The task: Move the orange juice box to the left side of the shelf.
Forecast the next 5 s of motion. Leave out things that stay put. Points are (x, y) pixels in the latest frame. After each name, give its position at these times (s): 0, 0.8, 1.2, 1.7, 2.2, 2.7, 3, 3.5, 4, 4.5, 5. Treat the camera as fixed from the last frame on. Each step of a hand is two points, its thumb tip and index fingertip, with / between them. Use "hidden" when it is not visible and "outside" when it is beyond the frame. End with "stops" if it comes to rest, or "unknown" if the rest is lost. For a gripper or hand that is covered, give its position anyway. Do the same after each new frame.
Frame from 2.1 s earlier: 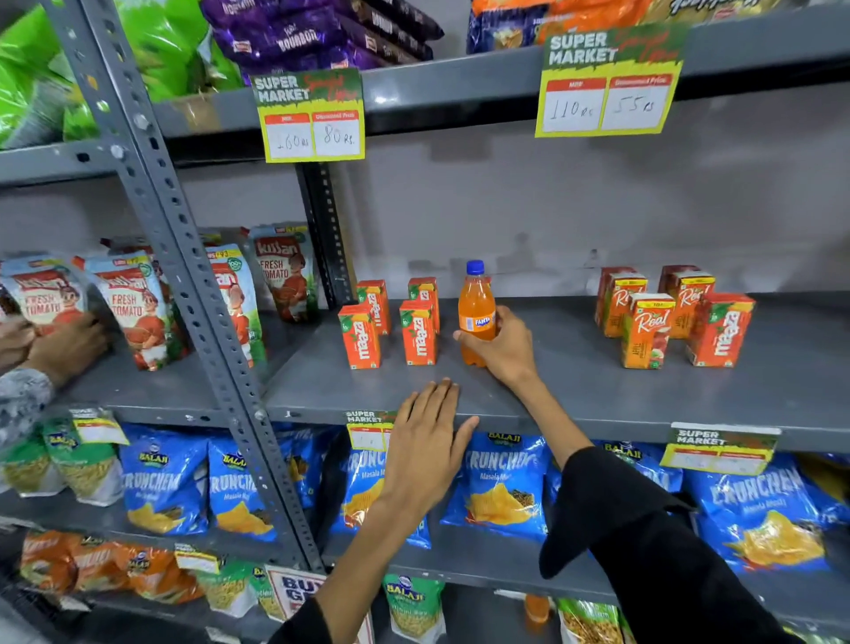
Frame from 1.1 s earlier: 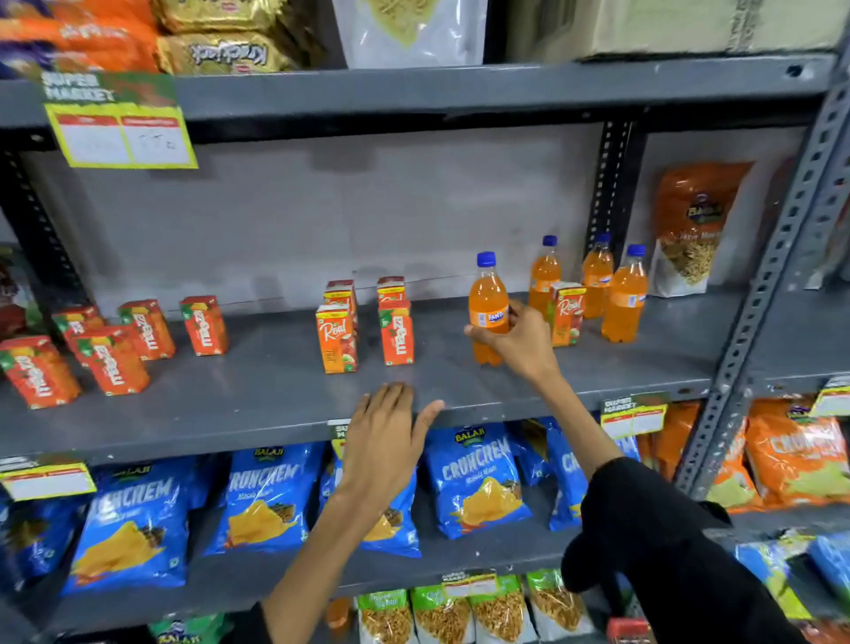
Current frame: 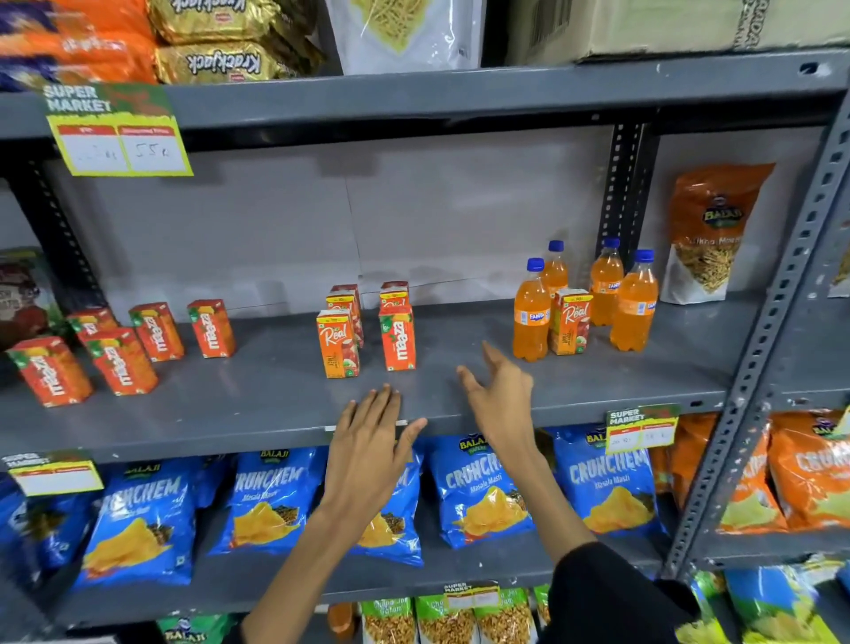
red-orange Maaza juice box: (398, 337) (396, 352) (240, 368) (193, 352) stops
orange Real juice box: (571, 321) (571, 321) (571, 321) (571, 321) (571, 321) (571, 321) (571, 321) (573, 316) (570, 336) (422, 337) (393, 341)
left hand: (418, 420)/(391, 402) (361, 432)/(338, 404) (185, 460)/(179, 429) (138, 455)/(136, 428) (141, 451)/(137, 428) (338, 431)/(322, 407) (460, 418)/(428, 393) (470, 423)/(435, 397) (450, 424)/(415, 397) (404, 426)/(377, 399) (402, 428)/(378, 398)
right hand: (463, 368)/(493, 344) (373, 371)/(390, 367) (205, 390)/(233, 383) (157, 371)/(188, 367) (167, 379)/(218, 358) (389, 356)/(398, 351) (567, 332)/(581, 322) (552, 341)/(574, 329) (543, 354)/(560, 352) (399, 358)/(420, 350) (377, 366)/(416, 339)

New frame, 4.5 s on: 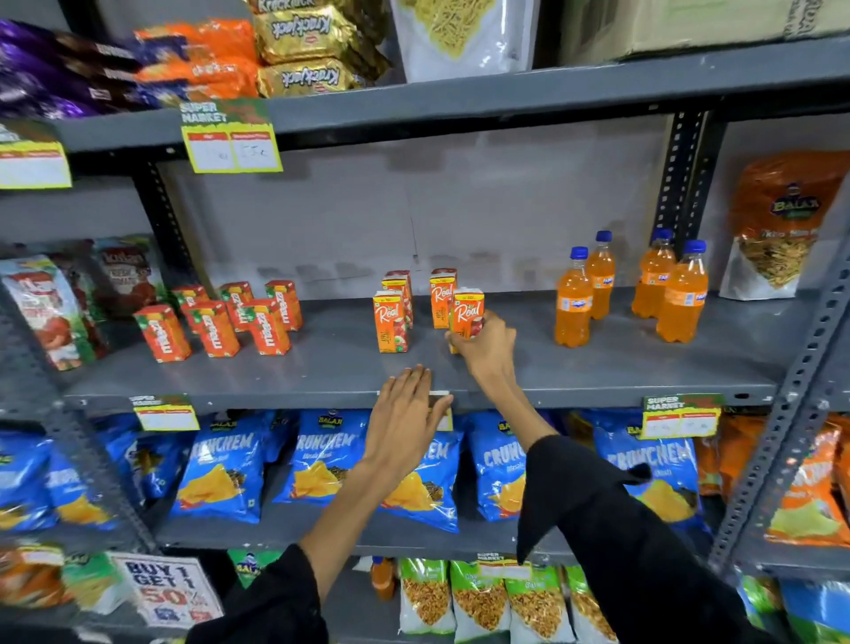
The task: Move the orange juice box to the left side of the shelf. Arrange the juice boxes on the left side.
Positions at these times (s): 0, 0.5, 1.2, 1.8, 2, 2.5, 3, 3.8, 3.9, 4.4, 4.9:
orange Real juice box: (466, 319) (440, 321) stops
left hand: (447, 395)/(423, 372) (445, 397)/(425, 371) (216, 352)/(206, 346) (228, 342)/(194, 334) (225, 343)/(196, 336) (226, 343)/(196, 336) (239, 345)/(212, 339) (398, 339)/(362, 321) (405, 343)/(362, 324) (404, 343)/(375, 337) (409, 341)/(366, 329)
right hand: (445, 336)/(464, 330) (424, 342)/(461, 321) (277, 340)/(302, 330) (245, 347)/(288, 333) (241, 347)/(281, 332) (239, 348)/(279, 330) (247, 349)/(288, 335) (435, 341)/(463, 329) (431, 347)/(471, 330) (421, 347)/(459, 331) (425, 342)/(464, 325)

